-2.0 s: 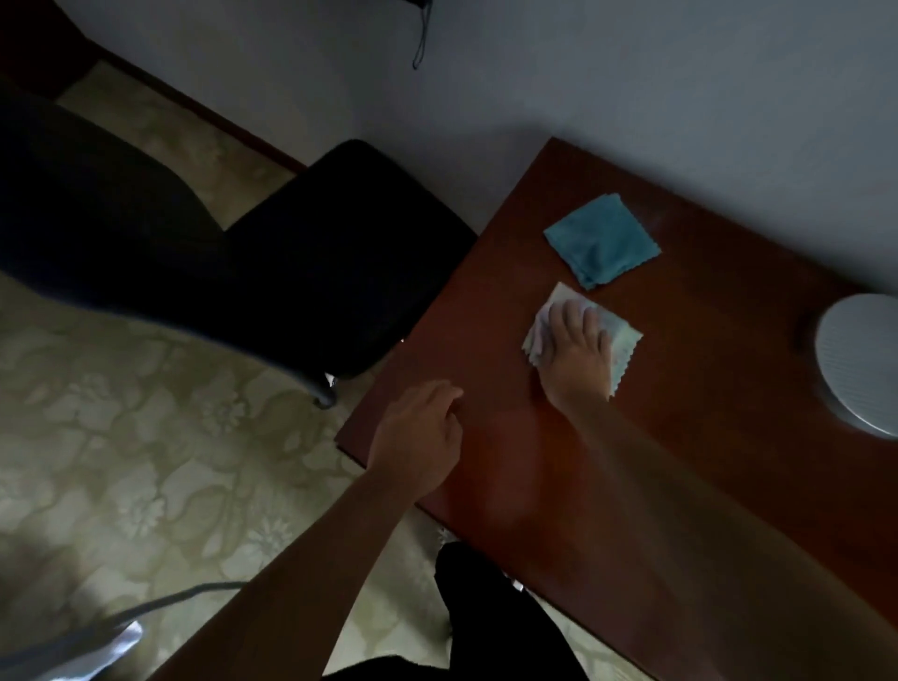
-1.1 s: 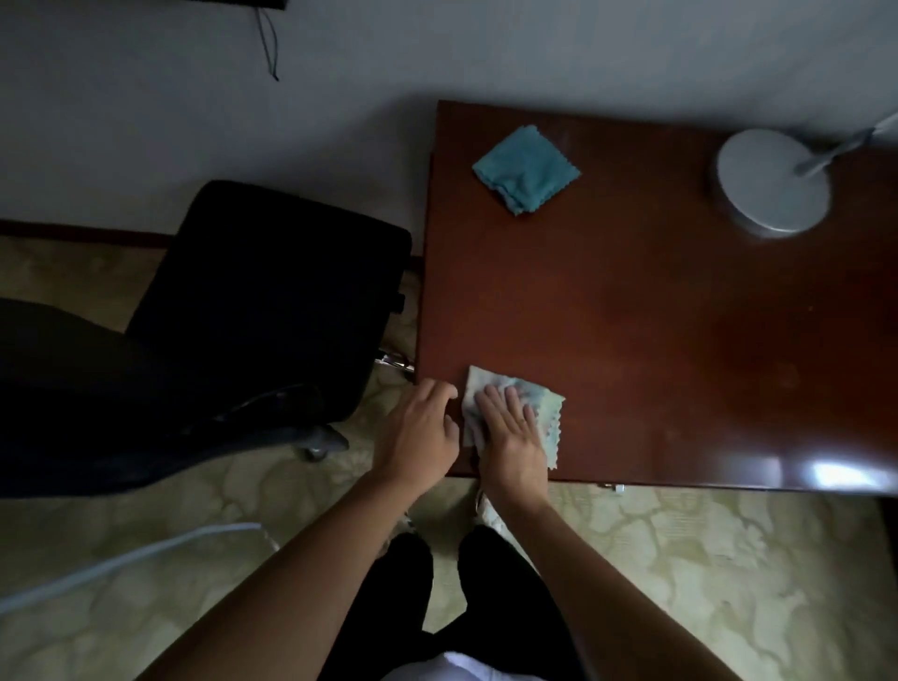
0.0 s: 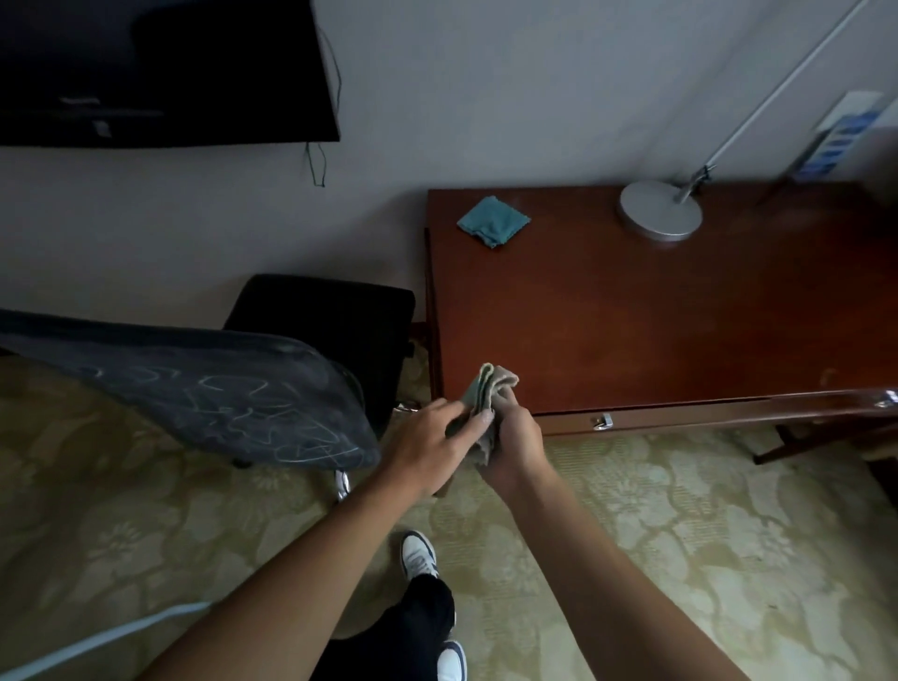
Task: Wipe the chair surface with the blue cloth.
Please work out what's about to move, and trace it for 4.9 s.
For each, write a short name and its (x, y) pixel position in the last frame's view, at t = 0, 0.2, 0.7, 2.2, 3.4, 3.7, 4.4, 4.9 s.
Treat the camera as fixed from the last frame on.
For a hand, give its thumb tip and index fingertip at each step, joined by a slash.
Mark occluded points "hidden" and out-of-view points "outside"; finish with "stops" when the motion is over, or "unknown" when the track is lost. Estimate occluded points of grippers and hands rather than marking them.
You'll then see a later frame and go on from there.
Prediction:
white cloth: (488, 400) (494, 367) (497, 344) (492, 299) stops
blue cloth: (492, 220) (492, 220) (492, 220) (492, 230) (361, 271) (286, 295) (137, 332) outside
left hand: (489, 416)/(474, 437) (494, 390)/(474, 394) (509, 329)/(504, 331) (457, 253)/(454, 251) (146, 341)/(142, 341) (102, 306)/(85, 290) outside outside
right hand: (489, 399)/(476, 386) (493, 364)/(481, 346) (523, 329)/(505, 301) (497, 217)/(499, 216) unknown

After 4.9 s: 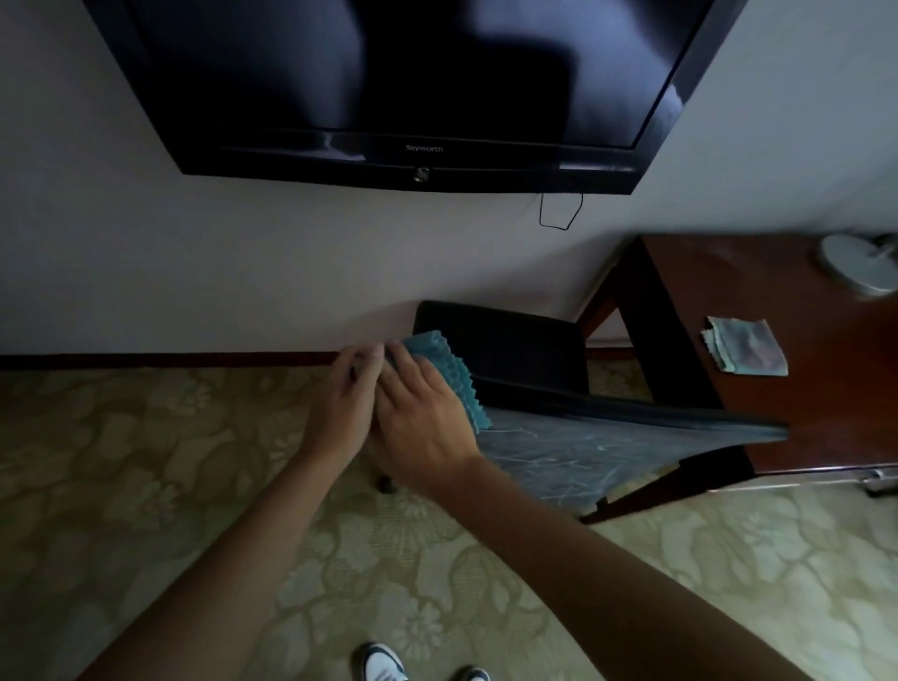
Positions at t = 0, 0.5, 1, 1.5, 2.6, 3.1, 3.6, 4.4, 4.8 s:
blue cloth: (439, 379) (421, 392) (411, 406) (439, 417) (509, 424) (485, 425) (432, 420) (413, 438) (409, 447)
left hand: (377, 349)/(389, 356) (355, 383)/(345, 355) (362, 395)/(385, 386) (387, 410)/(384, 386) (440, 423)/(400, 392) (432, 426)/(398, 395) (377, 413)/(396, 401) (383, 417)/(396, 412) (388, 439)/(394, 427)
right hand: (367, 417)/(366, 354) (407, 411)/(380, 387) (396, 424)/(373, 400) (420, 425)/(405, 414) (495, 420)/(493, 405) (460, 425)/(468, 403) (411, 425)/(399, 406) (406, 449)/(385, 427) (403, 460)/(382, 436)

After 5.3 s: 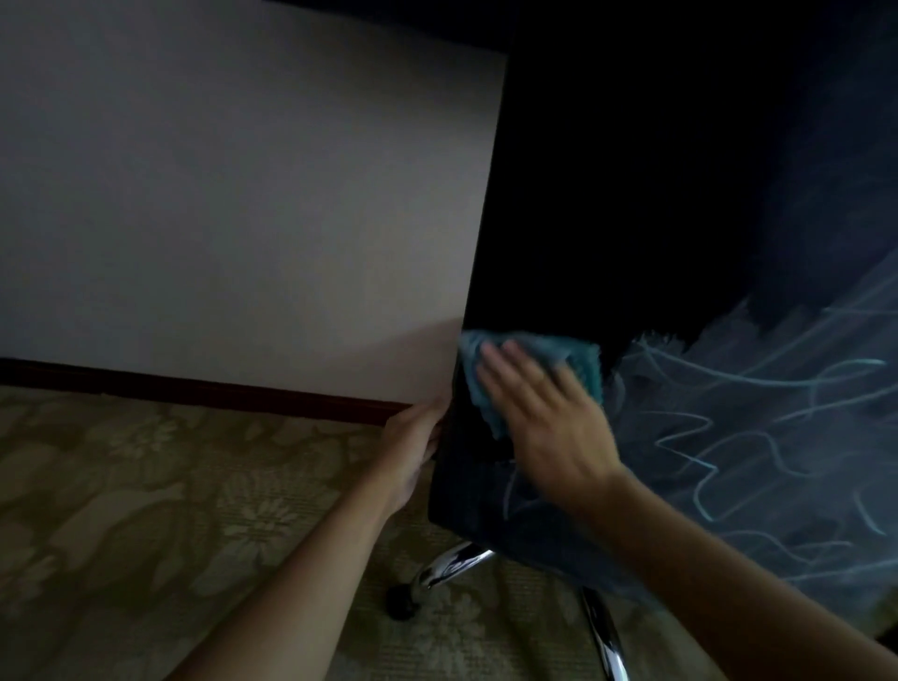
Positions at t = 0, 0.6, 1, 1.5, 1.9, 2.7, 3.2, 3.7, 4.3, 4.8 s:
blue cloth: (530, 382) (616, 342) (774, 237) outside outside outside outside outside outside outside
left hand: (453, 392)/(466, 393) (501, 359)/(490, 366) (607, 307)/(613, 239) (719, 232)/(781, 172) (798, 185)/outside outside outside outside outside outside
right hand: (511, 412)/(485, 346) (580, 382)/(567, 312) (710, 275)/(721, 194) (815, 238)/(848, 146) outside outside outside outside outside outside

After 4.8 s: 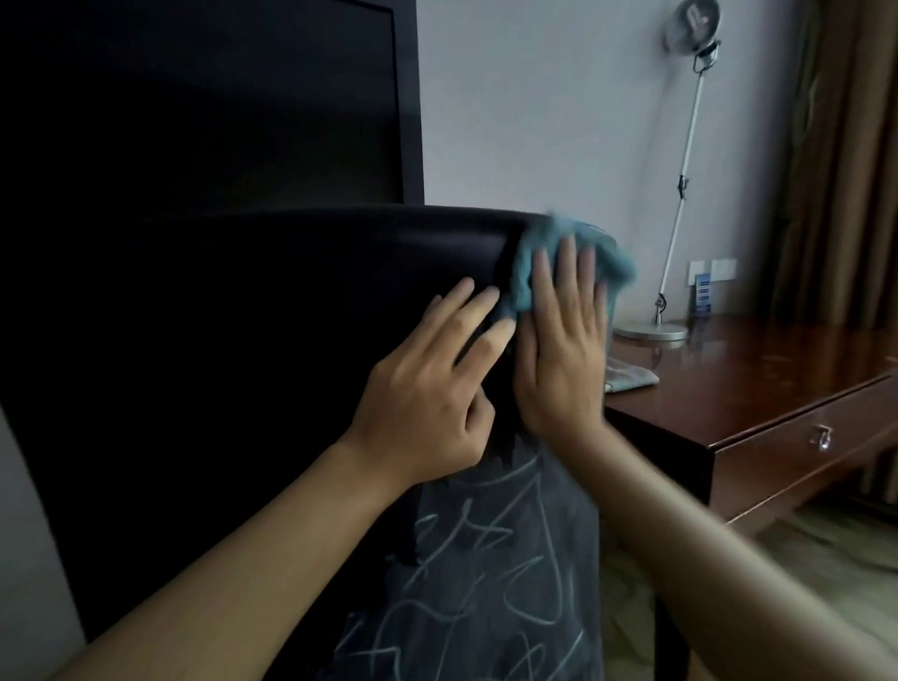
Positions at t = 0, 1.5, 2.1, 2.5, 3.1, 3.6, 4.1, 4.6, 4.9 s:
blue cloth: (568, 272) (476, 518) (496, 508) (549, 520) (590, 459) (537, 487) (430, 561) (371, 632) (359, 571)
left hand: (463, 382)/(498, 316) (422, 418)/(458, 383) (465, 467)/(493, 429) (452, 458)/(481, 430) (458, 463)/(478, 446) (417, 496)/(446, 461) (382, 513)/(414, 481) (276, 621)/(313, 575) (220, 679)/(242, 654)
right hand: (529, 316)/(547, 255) (446, 554)/(428, 507) (473, 539)/(456, 492) (525, 535)/(538, 488) (582, 474)/(610, 438) (502, 505)/(530, 458) (389, 603)/(373, 549) outside/(314, 635) (328, 611)/(312, 557)

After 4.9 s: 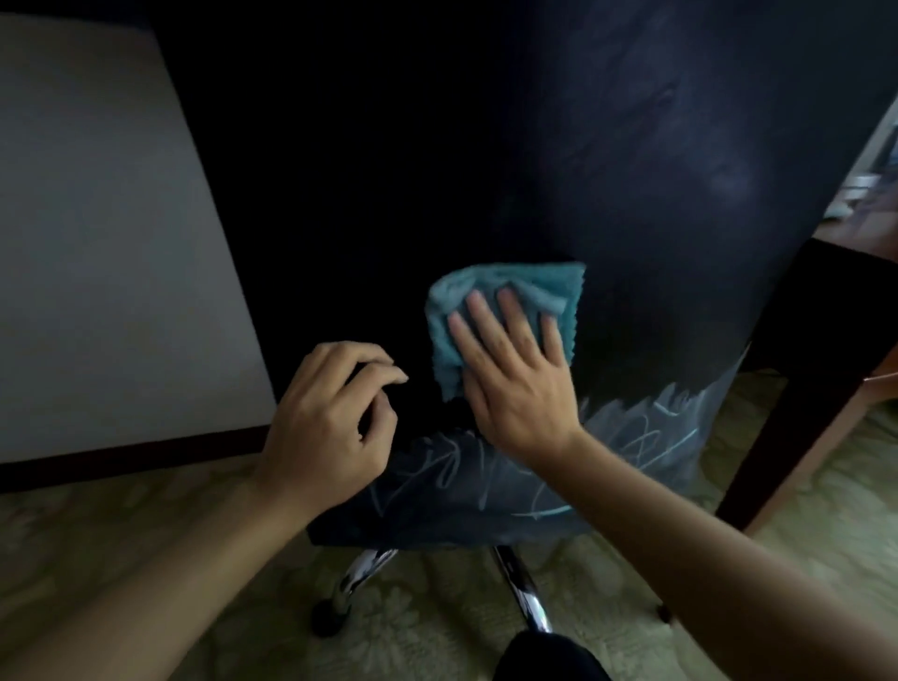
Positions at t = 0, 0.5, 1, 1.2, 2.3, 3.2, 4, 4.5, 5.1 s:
blue cloth: (504, 323) (454, 391) (409, 463) (378, 402) (341, 507) (397, 488) (440, 435) (340, 484) (441, 511)
left hand: (375, 383)/(391, 370) (310, 449)/(316, 419) (293, 466)/(273, 426) (289, 459)/(277, 422) (275, 464)/(294, 477) (312, 522)/(339, 528) (345, 525)/(372, 520) (291, 545)/(344, 530) (358, 537)/(399, 526)
right hand: (466, 355)/(459, 300) (427, 422)/(409, 376) (403, 492)/(367, 452) (364, 432)/(338, 383) (336, 546)/(296, 500) (393, 526)/(361, 483) (438, 468)/(416, 429) (344, 528)/(312, 492) (446, 547)/(412, 508)

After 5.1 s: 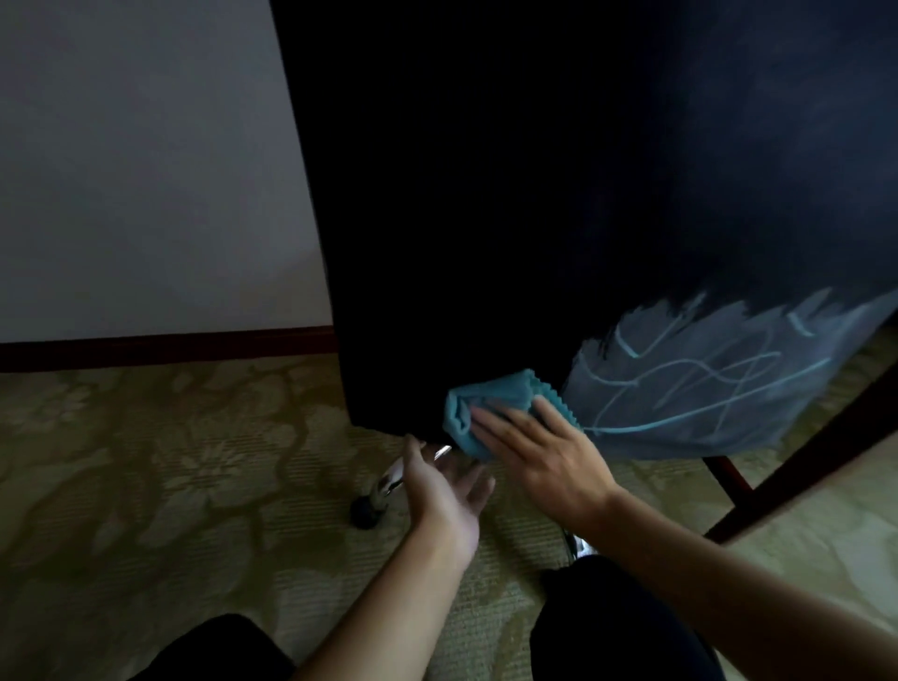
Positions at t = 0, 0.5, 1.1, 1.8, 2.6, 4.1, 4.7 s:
blue cloth: (508, 414) (610, 423) (587, 372) (634, 430) (711, 358) (861, 314) (767, 426)
left hand: (414, 432)/(456, 427) (453, 423)/(472, 429) (461, 432)/(494, 429) (521, 418)/(533, 424) (532, 426)/(531, 434) (778, 257)/(830, 224) (784, 255)/(830, 227)
right hand: (511, 452)/(476, 408) (598, 457)/(587, 411) (582, 399)/(567, 350) (623, 458)/(607, 428) (689, 386)/(698, 349) (834, 320)/(895, 302) (758, 426)/(799, 425)

